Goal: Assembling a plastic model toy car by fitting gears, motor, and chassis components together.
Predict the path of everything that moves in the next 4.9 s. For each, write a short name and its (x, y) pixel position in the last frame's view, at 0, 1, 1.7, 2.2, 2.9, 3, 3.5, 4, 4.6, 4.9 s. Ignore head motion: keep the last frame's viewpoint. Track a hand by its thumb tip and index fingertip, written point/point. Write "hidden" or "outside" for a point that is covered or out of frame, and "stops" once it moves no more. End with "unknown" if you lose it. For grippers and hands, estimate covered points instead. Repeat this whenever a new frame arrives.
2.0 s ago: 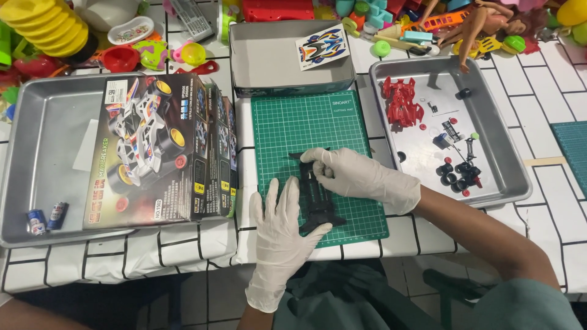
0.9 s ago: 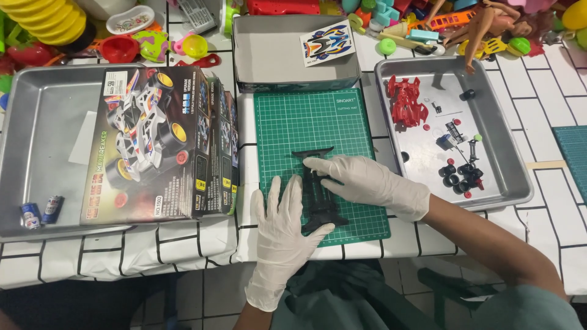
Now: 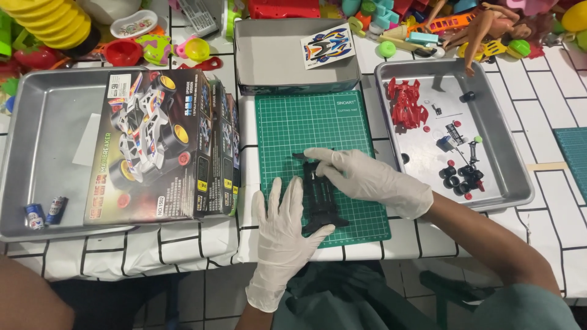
small silver motor with blue cap: (445, 144) (445, 144) (445, 144) (489, 117) (474, 130) (474, 131) (476, 136) (477, 138) (469, 154) (393, 209)
left hand: (335, 225)/(298, 179) (334, 226)/(298, 178) (332, 222)/(300, 179) (332, 222)/(301, 179) (332, 222)/(302, 179) (332, 222)/(302, 179) (331, 222)/(303, 179) (331, 225)/(305, 181) (324, 218)/(302, 184) (345, 226)/(335, 207)
right hand: (323, 167)/(306, 151) (370, 159)/(345, 134) (454, 140)/(454, 128) (478, 124)/(477, 112) (474, 137)/(464, 123) (476, 141)/(461, 126) (480, 145)/(463, 133) (474, 146)/(463, 135) (454, 159)/(454, 144) (379, 213)/(382, 194)

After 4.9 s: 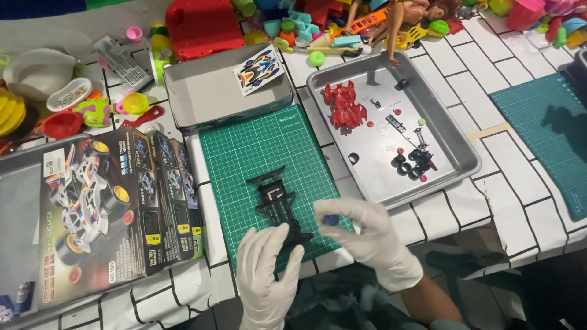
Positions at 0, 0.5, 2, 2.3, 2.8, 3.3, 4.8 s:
small silver motor with blue cap: (330, 220) (313, 230) (313, 233) (307, 235) (302, 236) (305, 233) (302, 246)
left hand: (299, 245)/(283, 230) (304, 239)/(303, 236) (293, 250)/(292, 240) (291, 254)/(286, 249) (296, 253)/(291, 247) (295, 252)/(297, 242) (300, 256)/(298, 246)
right hand: (321, 226)/(317, 208) (303, 243)/(299, 217) (321, 238)/(317, 221) (315, 236)/(312, 222) (309, 241)/(309, 227) (313, 240)/(313, 222) (306, 257)/(311, 238)

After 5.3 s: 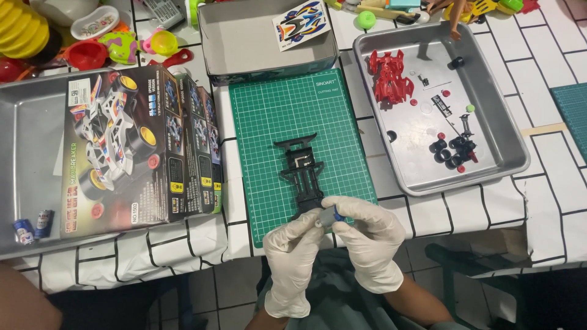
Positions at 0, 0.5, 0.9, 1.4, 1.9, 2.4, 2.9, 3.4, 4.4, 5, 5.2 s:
small silver motor with blue cap: (330, 216) (327, 215) (328, 214) (331, 211) (334, 222) (331, 227) (325, 233) (321, 230) (321, 235) (322, 240) (322, 242)
left hand: (320, 229)/(316, 215) (321, 226)/(314, 213) (321, 225)/(316, 215) (321, 224)/(316, 210) (334, 235)/(328, 233) (330, 241)/(317, 242) (329, 244)/(312, 243) (324, 240)/(312, 229) (328, 240)/(316, 232) (334, 255)/(321, 246) (337, 268)/(324, 259)
right hand: (333, 228)/(340, 210) (331, 226)/(336, 209) (328, 225)/(336, 208) (332, 222)/(338, 204) (340, 226)/(334, 209) (339, 234)/(332, 212) (336, 236)/(325, 220) (330, 226)/(319, 218) (323, 235)/(321, 218) (329, 254)/(326, 234) (335, 278)/(329, 256)

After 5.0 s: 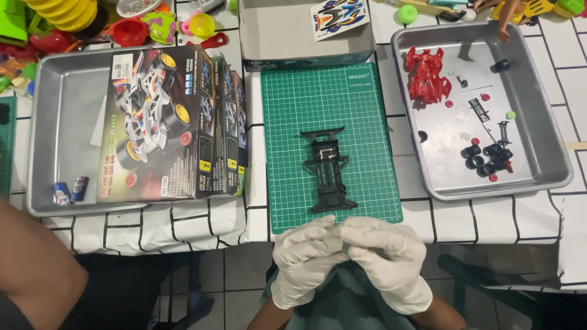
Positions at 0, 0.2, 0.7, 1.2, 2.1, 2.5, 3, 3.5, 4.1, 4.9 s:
small silver motor with blue cap: (341, 234) (342, 236) (343, 241) (348, 232) (349, 230) (360, 217) (353, 211) (349, 185) (346, 157) (347, 174)
black toy car chassis: (327, 170) (327, 170) (327, 170) (327, 170) (327, 170) (327, 170) (327, 170) (314, 174) (318, 176) (321, 179)
left hand: (352, 251)/(339, 240) (354, 264)/(343, 252) (348, 254)/(332, 228) (352, 245)/(346, 241) (353, 244)/(346, 223) (360, 232)/(356, 211) (354, 217)/(343, 205) (339, 201)/(339, 190) (341, 219)/(296, 168) (330, 220)/(306, 163)
right hand: (349, 248)/(347, 228) (354, 272)/(349, 250) (355, 244)/(344, 226) (360, 233)/(348, 215) (360, 228)/(358, 219) (372, 216)/(370, 204) (367, 214)/(363, 195) (345, 199)/(336, 198) (340, 162)/(336, 155) (344, 179)/(319, 158)

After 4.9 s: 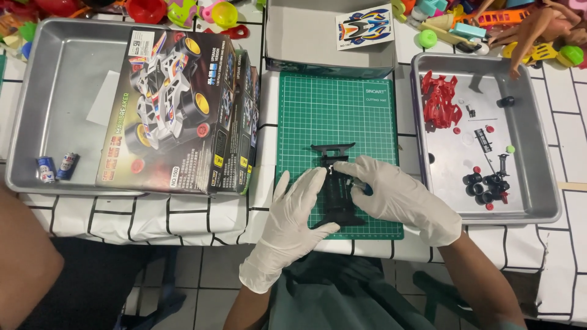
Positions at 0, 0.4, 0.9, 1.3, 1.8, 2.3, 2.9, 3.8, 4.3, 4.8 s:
small silver motor with blue cap: (361, 186) (361, 185) (366, 164) (341, 172) (340, 171) (339, 170) (337, 171) (335, 168) hidden hidden
right hand: (358, 191)/(335, 166) (356, 191)/(337, 172) (363, 175)/(345, 152) (340, 178)/(330, 157) (341, 174)/(331, 161) (340, 176)/(333, 163) (343, 175)/(337, 167) (339, 177)/(334, 169) (348, 181)/(342, 173) (357, 175)/(340, 171)

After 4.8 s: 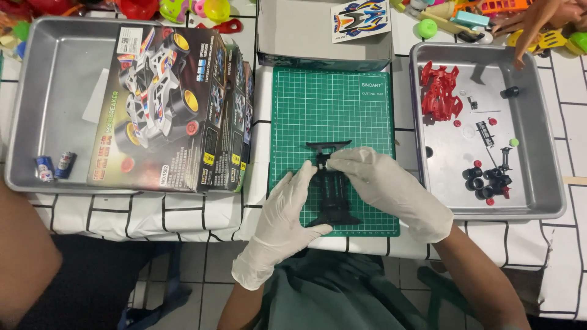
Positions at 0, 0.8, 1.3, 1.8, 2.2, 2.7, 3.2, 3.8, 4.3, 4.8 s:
small black plastic part: hidden hidden hidden hidden hidden hidden hidden (498, 176) (481, 170) (463, 164)
right hand: (350, 173)/(332, 169) (347, 181)/(335, 166) (339, 178)/(334, 158) (337, 177)/(336, 168) (347, 173)/(339, 164) (359, 179)/(335, 164) (499, 168)/(496, 153) (486, 180)/(483, 164) (466, 170)/(466, 164) (447, 161)/(447, 157)

